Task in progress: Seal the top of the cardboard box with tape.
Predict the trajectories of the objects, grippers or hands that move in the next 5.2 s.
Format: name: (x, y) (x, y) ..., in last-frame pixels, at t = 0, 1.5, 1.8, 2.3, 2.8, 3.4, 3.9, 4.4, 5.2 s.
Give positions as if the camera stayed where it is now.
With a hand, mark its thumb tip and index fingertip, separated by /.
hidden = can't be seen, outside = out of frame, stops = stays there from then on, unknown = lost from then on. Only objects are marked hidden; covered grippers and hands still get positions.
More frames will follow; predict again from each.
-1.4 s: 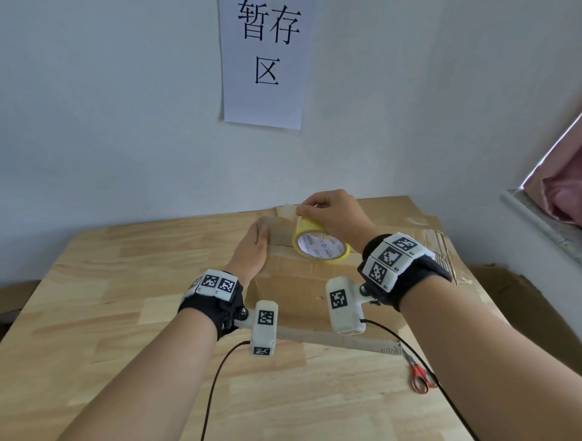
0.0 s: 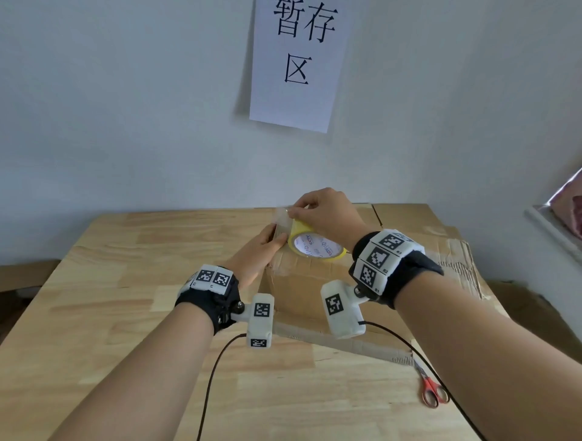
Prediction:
yellow tape roll: (316, 241) (306, 239) (316, 240) (335, 243) (362, 247) (365, 246) (362, 243) (358, 251) (350, 253)
left hand: (287, 231)/(292, 230) (279, 214)/(283, 225) (278, 216)/(282, 225) (280, 217)/(283, 227) (282, 217)/(286, 225) (281, 218)/(285, 226) (277, 217)/(282, 224) (279, 212)/(283, 221) (268, 215)/(266, 223)
right hand: (290, 208)/(293, 216) (288, 210)/(310, 228) (294, 212)/(326, 226) (308, 212)/(340, 231) (338, 217)/(367, 230) (351, 209)/(372, 228) (359, 213)/(378, 219) (343, 221)/(362, 239) (334, 223)/(354, 237)

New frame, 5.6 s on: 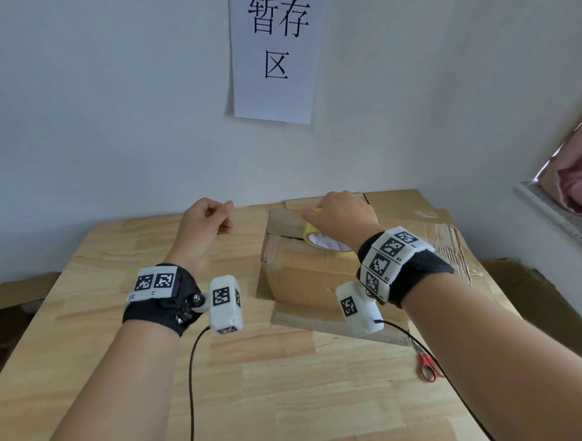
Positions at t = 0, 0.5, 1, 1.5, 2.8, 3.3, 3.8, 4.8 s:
yellow tape roll: (327, 236) (328, 238) (329, 237) (330, 237) (331, 235) (330, 233) (332, 226) (339, 228)
left hand: (229, 202)/(227, 211) (241, 223)/(239, 231) (255, 229)/(253, 236) (266, 233)/(267, 242) (263, 219)/(272, 224) (274, 200)/(285, 194) (271, 204)/(292, 204) (271, 209)/(290, 205)
right hand: (311, 207)/(330, 225) (309, 208)/(322, 218) (311, 207)/(322, 211) (311, 209)/(323, 219) (309, 203)/(316, 202) (310, 204)/(318, 209) (320, 200)/(338, 208) (325, 198)/(352, 211)

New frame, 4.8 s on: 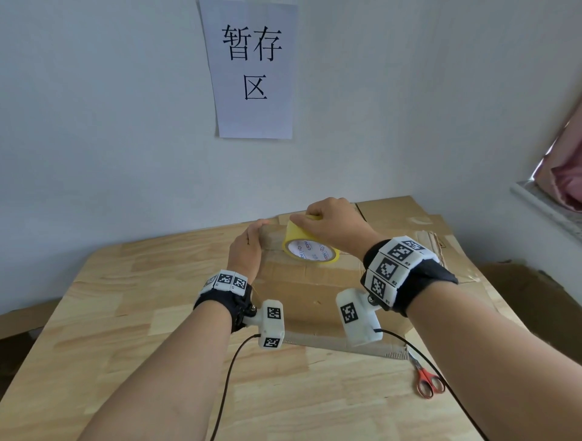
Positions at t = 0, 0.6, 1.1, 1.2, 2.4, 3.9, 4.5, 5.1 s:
yellow tape roll: (311, 244) (319, 242) (322, 240) (321, 239) (319, 240) (341, 245) (387, 245) (390, 249)
brown cardboard box: (323, 280) (329, 279) (326, 278) (326, 277) (325, 281) (331, 280) (338, 282) (337, 284)
left hand: (250, 228)/(269, 222) (253, 227)/(268, 221) (263, 218)/(269, 220) (266, 233)/(263, 222) (256, 253)/(258, 234) (261, 219)/(270, 223) stops
right hand: (296, 215)/(322, 227) (295, 216)/(330, 221) (303, 212)/(330, 224) (302, 212)/(327, 225) (302, 209)/(318, 226) (315, 215)/(344, 226) (363, 211)/(391, 228) (367, 216)/(396, 230)

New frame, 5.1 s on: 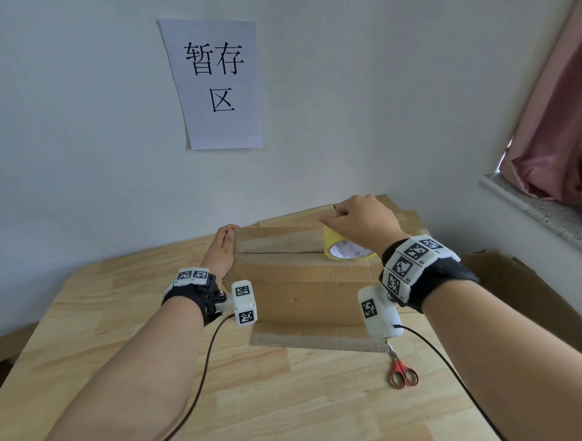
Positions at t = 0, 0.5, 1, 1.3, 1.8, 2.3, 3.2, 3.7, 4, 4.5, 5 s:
yellow tape roll: (348, 245) (350, 248) (348, 249) (346, 249) (342, 248) (335, 250) (355, 244) (410, 241) (420, 237) (434, 247) (441, 255)
left hand: (230, 229)/(239, 227) (236, 230)/(236, 227) (251, 231)/(251, 222) (260, 252)/(253, 223) (273, 251)/(256, 224) (302, 249)/(287, 223) stops
right hand: (325, 215)/(351, 226) (329, 221)/(351, 229) (329, 222)/(348, 231) (329, 221)/(348, 230) (325, 220)/(344, 232) (318, 221)/(334, 232) (333, 208)/(367, 218) (390, 202)/(419, 217) (389, 200)/(425, 218) (389, 218)/(407, 227) (399, 221)/(434, 238)

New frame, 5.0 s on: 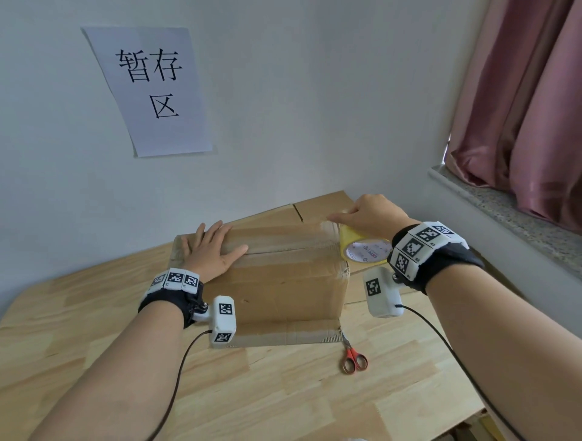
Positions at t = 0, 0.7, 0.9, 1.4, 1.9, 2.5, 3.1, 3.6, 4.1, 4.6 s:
yellow tape roll: (366, 246) (371, 248) (374, 248) (388, 259) (385, 257) (390, 247) (395, 247) (397, 252) (387, 259) (387, 263)
brown cardboard box: (258, 278) (259, 278) (261, 279) (265, 279) (263, 278) (266, 273) (272, 270) stops
left hand: (245, 246)/(232, 225) (247, 248)/(231, 224) (248, 250)/(232, 224) (250, 248)/(233, 223) (249, 249)/(233, 223) (253, 236)/(274, 224) (297, 237)/(300, 216) (330, 236)/(316, 218) (332, 265)/(320, 220) (345, 279)/(328, 220)
right hand: (329, 216)/(360, 230) (342, 225)/(344, 226) (340, 225)/(348, 219) (351, 234)/(365, 245) (349, 236)/(349, 236) (356, 228)/(358, 232) (362, 228)/(364, 233) (364, 232)/(368, 238) (359, 231)/(360, 243) (358, 232)/(362, 244)

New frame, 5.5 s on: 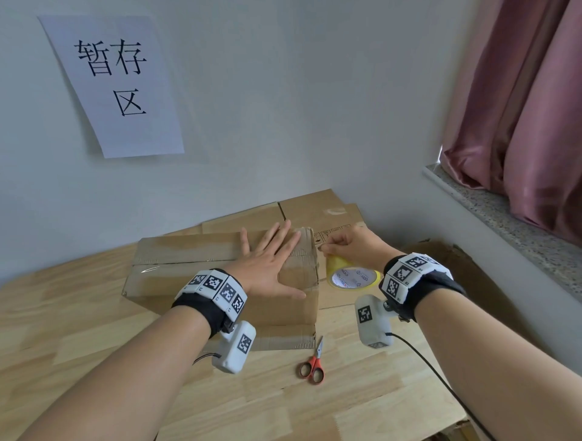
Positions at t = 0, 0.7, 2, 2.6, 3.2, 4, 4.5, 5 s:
yellow tape roll: (353, 273) (350, 274) (330, 272) (291, 278) (289, 288) (243, 295) (246, 293) (250, 299)
brown cardboard box: (227, 283) (228, 283) (225, 278) (197, 259) (190, 262) (177, 248) (182, 241) (180, 244)
left hand: (307, 298)/(299, 233) (306, 297)/(298, 234) (291, 297)/(301, 230) (230, 283)/(265, 226) (241, 292)/(256, 243) (213, 278)/(224, 229) (236, 251)/(231, 221) (234, 257)/(228, 224)
right hand: (323, 246)/(327, 256) (321, 248)/(324, 259) (314, 248)/(318, 256) (272, 254)/(274, 249) (268, 263)/(278, 233) (228, 267)/(250, 245) (241, 280)/(237, 291) (237, 285)/(236, 297)

